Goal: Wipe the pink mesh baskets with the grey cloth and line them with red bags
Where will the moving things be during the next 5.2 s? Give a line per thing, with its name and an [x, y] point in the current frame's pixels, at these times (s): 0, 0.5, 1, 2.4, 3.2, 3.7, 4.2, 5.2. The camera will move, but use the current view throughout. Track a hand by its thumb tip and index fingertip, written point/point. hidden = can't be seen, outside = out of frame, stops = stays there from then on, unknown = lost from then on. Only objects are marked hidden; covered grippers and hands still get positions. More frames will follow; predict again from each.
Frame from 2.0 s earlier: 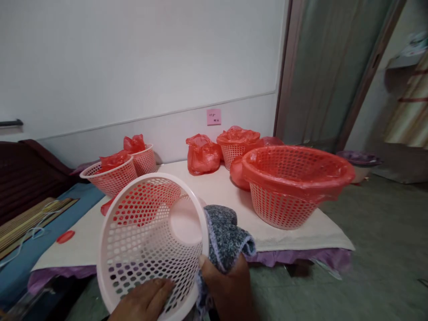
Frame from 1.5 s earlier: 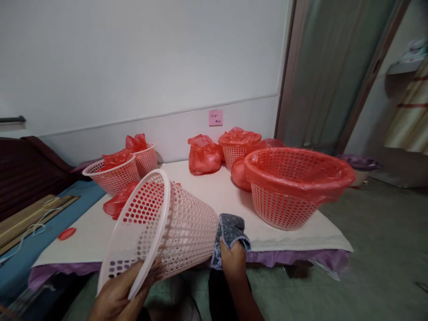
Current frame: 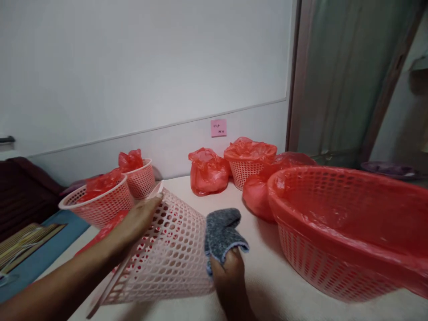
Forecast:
pink mesh basket: [159, 250] [166, 258] hidden [182, 258] [183, 252] [181, 238] [183, 242] [193, 248]
grey cloth: [224, 235] [201, 235] [232, 237] [221, 233] [226, 250] [245, 236] [233, 238] [233, 234]
right hand: [213, 255]/[210, 234] [199, 265]/[186, 243] [226, 248]/[221, 240] [216, 259]/[210, 241] [207, 268]/[209, 251] [231, 244]/[228, 229] [216, 270]/[209, 247] [223, 257]/[217, 244]

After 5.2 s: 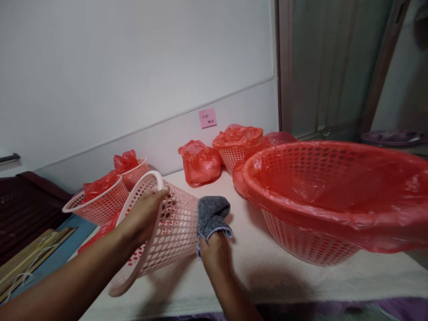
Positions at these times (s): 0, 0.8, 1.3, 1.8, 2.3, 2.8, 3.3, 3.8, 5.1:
pink mesh basket: [160, 230] [159, 231] [155, 228] [154, 227] [153, 229] [157, 234] [151, 235] [156, 228] [158, 230]
grey cloth: [213, 218] [214, 224] [205, 238] [215, 219] [210, 221] [215, 224] [190, 249] [217, 222] [212, 217]
left hand: [175, 190]/[175, 196] [187, 193]/[192, 201] [196, 190]/[203, 197] [167, 280]/[184, 269] [161, 231]/[160, 223] [165, 209]/[170, 213] [177, 199]/[186, 204] [170, 289]/[180, 252] [150, 200]/[153, 202]
right hand: [204, 238]/[198, 228] [203, 236]/[199, 222] [182, 248]/[187, 236] [198, 233]/[199, 218] [200, 245]/[197, 229] [205, 233]/[200, 222] [163, 283]/[175, 258] [196, 230]/[201, 219] [204, 225]/[201, 215]

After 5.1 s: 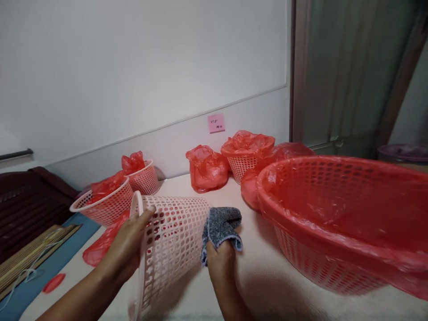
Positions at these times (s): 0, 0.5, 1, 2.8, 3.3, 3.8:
grey cloth: [221, 229] [216, 234] [210, 240] [185, 265] [198, 255] [219, 240]
left hand: [161, 210]/[164, 212] [163, 205]/[172, 208] [187, 240]/[193, 231] [186, 205]/[194, 217] [188, 196]/[194, 209] [209, 227]/[210, 219]

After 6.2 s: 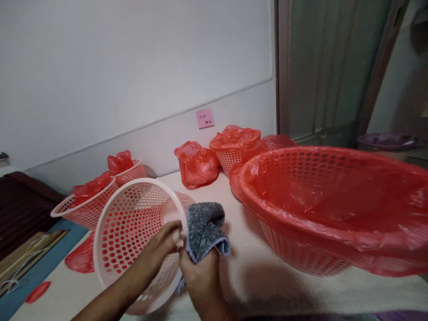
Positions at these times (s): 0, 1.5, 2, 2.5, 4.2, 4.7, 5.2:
pink mesh basket: [146, 243] hidden [143, 242] [144, 233] [144, 242] [149, 235] [145, 239]
grey cloth: [205, 231] [174, 256] [186, 246] [198, 241] [167, 262] [187, 244] [208, 226]
right hand: [183, 247]/[189, 227] [166, 288]/[172, 258] [174, 269]/[176, 245] [175, 254]/[181, 234] [155, 298]/[157, 271] unknown

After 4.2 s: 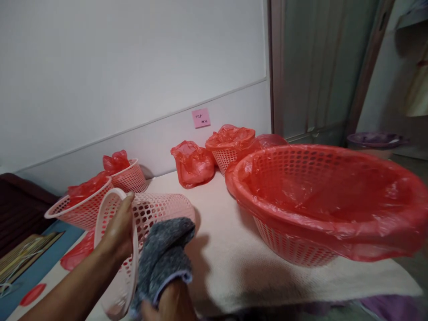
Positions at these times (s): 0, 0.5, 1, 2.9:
grey cloth: [165, 259] [184, 241] [204, 223] [192, 233]
left hand: [141, 197]/[151, 203] [155, 193]/[163, 198] [176, 265]/[183, 242] [173, 239]/[178, 227]

